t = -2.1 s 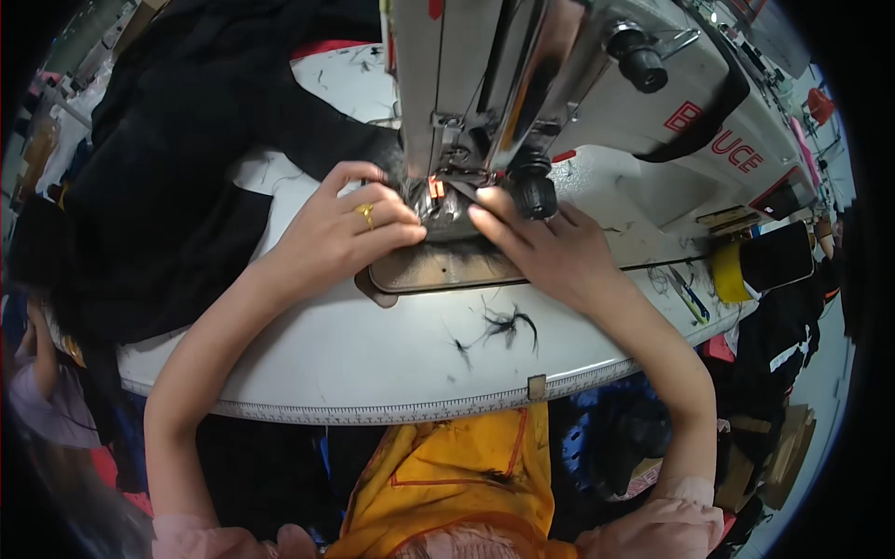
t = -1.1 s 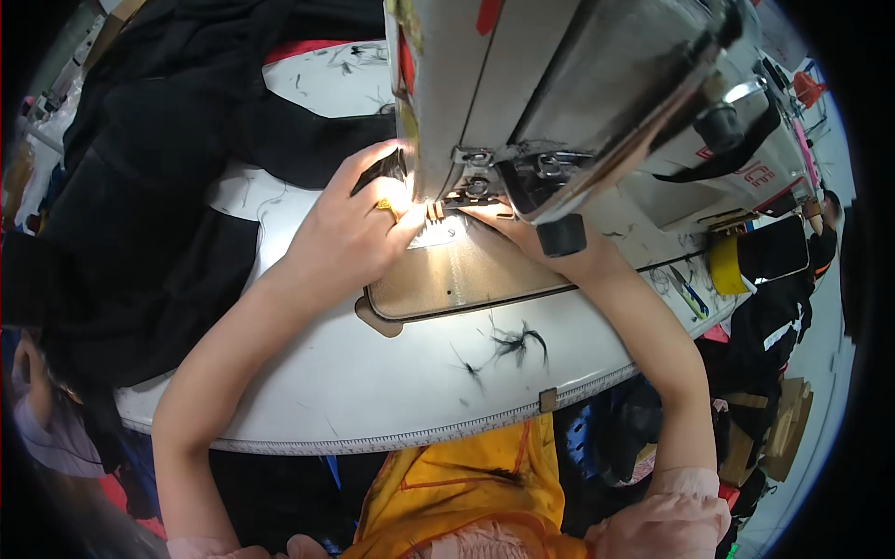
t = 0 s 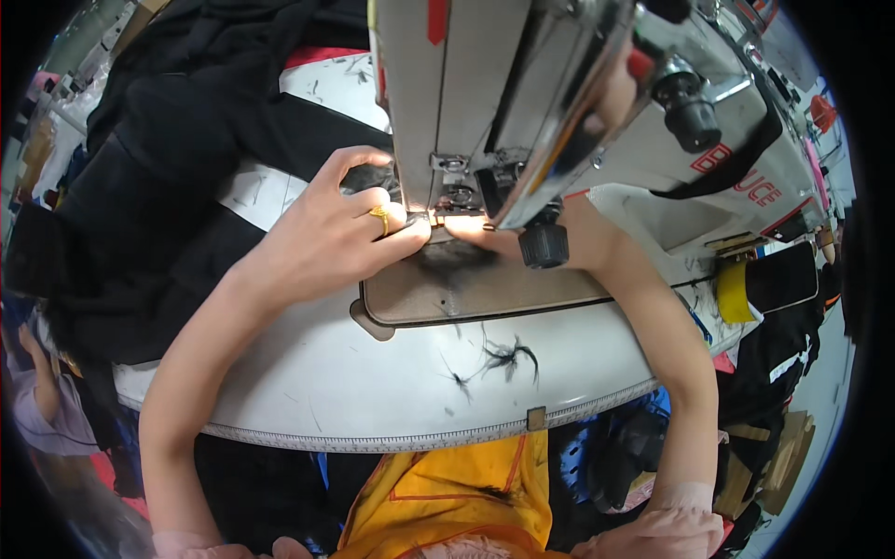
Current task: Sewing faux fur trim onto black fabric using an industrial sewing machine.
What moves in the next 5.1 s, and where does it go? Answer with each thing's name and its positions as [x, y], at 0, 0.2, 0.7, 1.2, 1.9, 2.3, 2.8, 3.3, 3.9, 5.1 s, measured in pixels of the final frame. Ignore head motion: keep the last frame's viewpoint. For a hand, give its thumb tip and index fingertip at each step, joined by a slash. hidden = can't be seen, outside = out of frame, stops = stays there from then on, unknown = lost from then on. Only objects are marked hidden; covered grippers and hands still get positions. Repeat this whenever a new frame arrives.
left hand: [387, 248]/[405, 237] [373, 241]/[399, 232] [388, 211]/[396, 213] [365, 194]/[397, 189] [406, 289]/[412, 269] [428, 284]/[444, 260] [390, 265]/[401, 258] [394, 240]/[406, 225] [394, 231]/[416, 217] [370, 227]/[399, 207]
right hand: [502, 231]/[513, 233] [507, 242]/[518, 247] [510, 258]/[516, 248] [509, 226]/[515, 214] [500, 285]/[479, 269] [501, 284]/[470, 267] [486, 278]/[459, 266] [500, 250]/[491, 229] [498, 228]/[505, 211] [469, 248]/[478, 234]

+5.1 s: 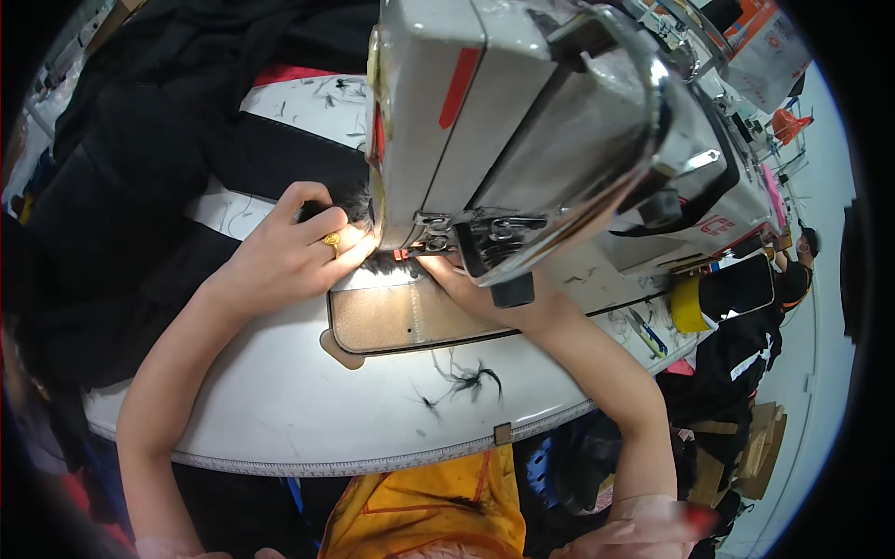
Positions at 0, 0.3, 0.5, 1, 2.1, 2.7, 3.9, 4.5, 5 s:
black garment with fur-trimmed sleeve: [154, 175] [143, 182] [140, 185] [143, 179] [143, 190] [144, 190] [139, 200] [152, 219] [144, 234]
left hand: [335, 255]/[364, 237] [342, 244]/[370, 224] [374, 297]/[383, 268] [329, 241]/[352, 231] [380, 286]/[372, 260] [352, 261]/[369, 250] [348, 262]/[357, 251] [299, 170]/[287, 132] [317, 166]/[315, 129]
right hand: [431, 274]/[438, 260] [443, 255]/[451, 240] [439, 289]/[427, 271] [447, 261]/[444, 239] [460, 271]/[445, 248] [447, 267]/[436, 254] [514, 220]/[521, 206] [525, 126]/[526, 102] [502, 85]/[505, 66]

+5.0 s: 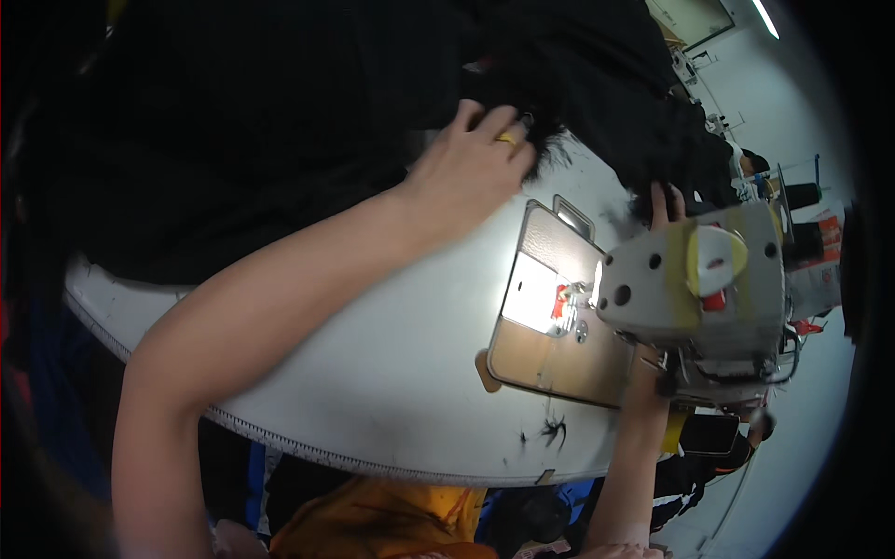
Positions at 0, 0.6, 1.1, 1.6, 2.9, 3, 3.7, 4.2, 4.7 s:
black garment with fur-trimmed sleeve: [266, 112] [266, 70] [266, 70] [266, 70] [266, 70] [266, 70] [266, 70] [285, 92] [302, 142]
black faux fur strip: hidden [543, 268] [560, 332] [537, 326] [530, 304] [530, 305] [512, 244] hidden hidden
left hand: [514, 186]/[532, 155] [497, 276]/[536, 268] [499, 320]/[515, 313] [519, 311]/[527, 294] [532, 297]/[535, 283] [531, 296]/[532, 283] [524, 219]/[538, 200] [466, 346]/[482, 323] [449, 381]/[449, 372]
right hand: [640, 201]/[648, 187] [584, 318]/[590, 301] [567, 380]/[566, 334] [539, 367]/[534, 343] [543, 311]/[549, 297] [545, 311]/[550, 303] [541, 306]/[553, 287] [589, 295]/[604, 295] [513, 424]/[521, 400]

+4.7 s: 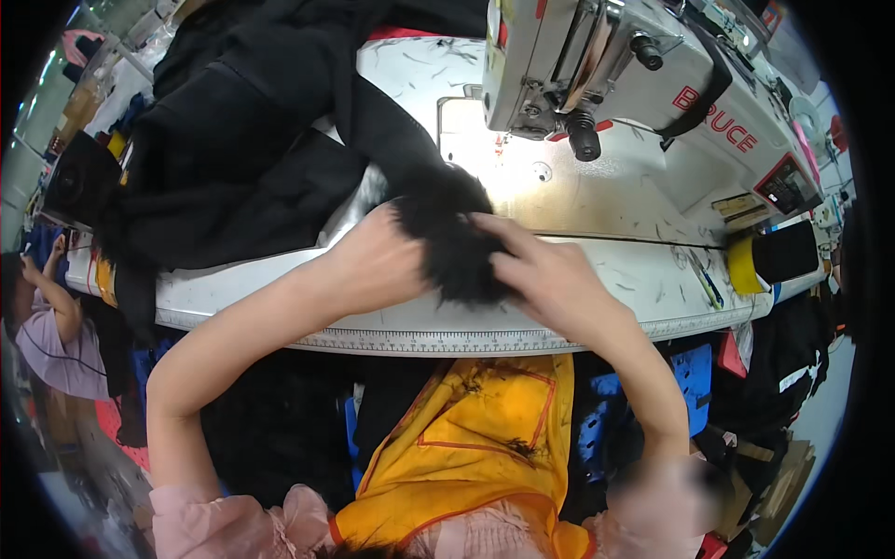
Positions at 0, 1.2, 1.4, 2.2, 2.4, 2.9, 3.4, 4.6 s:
black garment with fur-trimmed sleeve: [259, 147] [211, 169] [205, 166] [201, 181] [200, 186] [219, 176] [229, 163] [244, 133]
left hand: [424, 254]/[423, 248] [419, 251]/[443, 212] [462, 269]/[466, 217] [441, 223]/[435, 197] [440, 252]/[433, 229] [434, 302]/[452, 273] [448, 310]/[464, 276] [393, 144]/[406, 128]
right hand: [517, 286]/[507, 255] [502, 289]/[490, 268] [498, 272]/[501, 262] [487, 267]/[465, 249] [500, 260]/[486, 237] [331, 193]/[335, 170] [270, 149]/[275, 132] [535, 228]/[513, 199]

